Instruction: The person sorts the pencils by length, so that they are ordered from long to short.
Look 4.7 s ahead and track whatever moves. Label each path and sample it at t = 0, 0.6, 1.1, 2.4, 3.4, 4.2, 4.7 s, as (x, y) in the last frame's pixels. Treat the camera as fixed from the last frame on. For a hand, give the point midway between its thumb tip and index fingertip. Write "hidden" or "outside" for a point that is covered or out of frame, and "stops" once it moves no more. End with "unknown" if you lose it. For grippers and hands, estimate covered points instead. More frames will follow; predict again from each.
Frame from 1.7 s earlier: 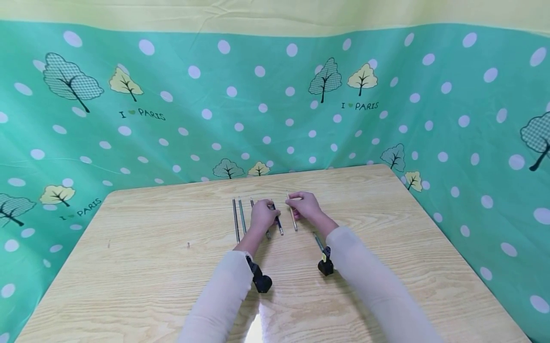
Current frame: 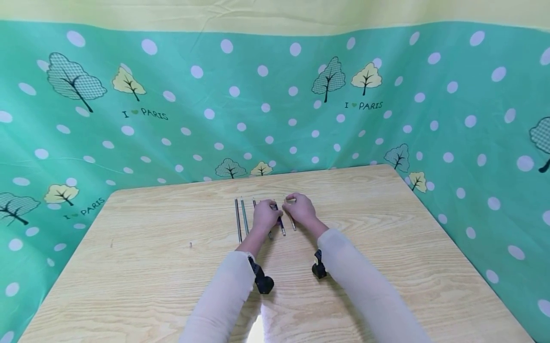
left hand: (276, 208) (276, 209) (276, 209) (277, 207) (292, 219) (315, 244) (318, 245)
right hand: (282, 203) (281, 203) (281, 203) (287, 201) (308, 211) (325, 233) (327, 238)

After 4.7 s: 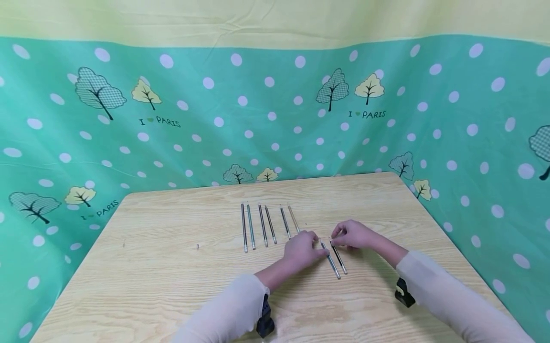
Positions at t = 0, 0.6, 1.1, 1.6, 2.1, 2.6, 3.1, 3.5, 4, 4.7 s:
short teal pencil: (330, 259) (329, 259) (314, 254) (312, 253) (309, 250) (306, 247) (307, 244) (308, 241) (307, 233) (304, 219)
short black pencil: (338, 256) (338, 257) (341, 255) (340, 255) (341, 254) (337, 249) (329, 240) stops
left hand: (321, 248) (323, 250) (313, 247) (313, 244) (309, 241) (304, 236) (303, 232) (303, 227) (303, 220) (300, 207)
right hand: (330, 242) (329, 245) (330, 245) (332, 248) (332, 251) (328, 242) (325, 231) stops

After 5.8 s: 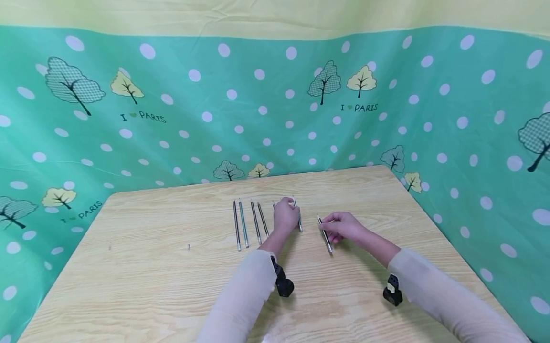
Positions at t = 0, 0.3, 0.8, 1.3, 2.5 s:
short black pencil: (325, 235) (325, 235) (325, 231) (318, 223) (308, 215)
right hand: (319, 227) (319, 227) (319, 223) (314, 216) (303, 209)

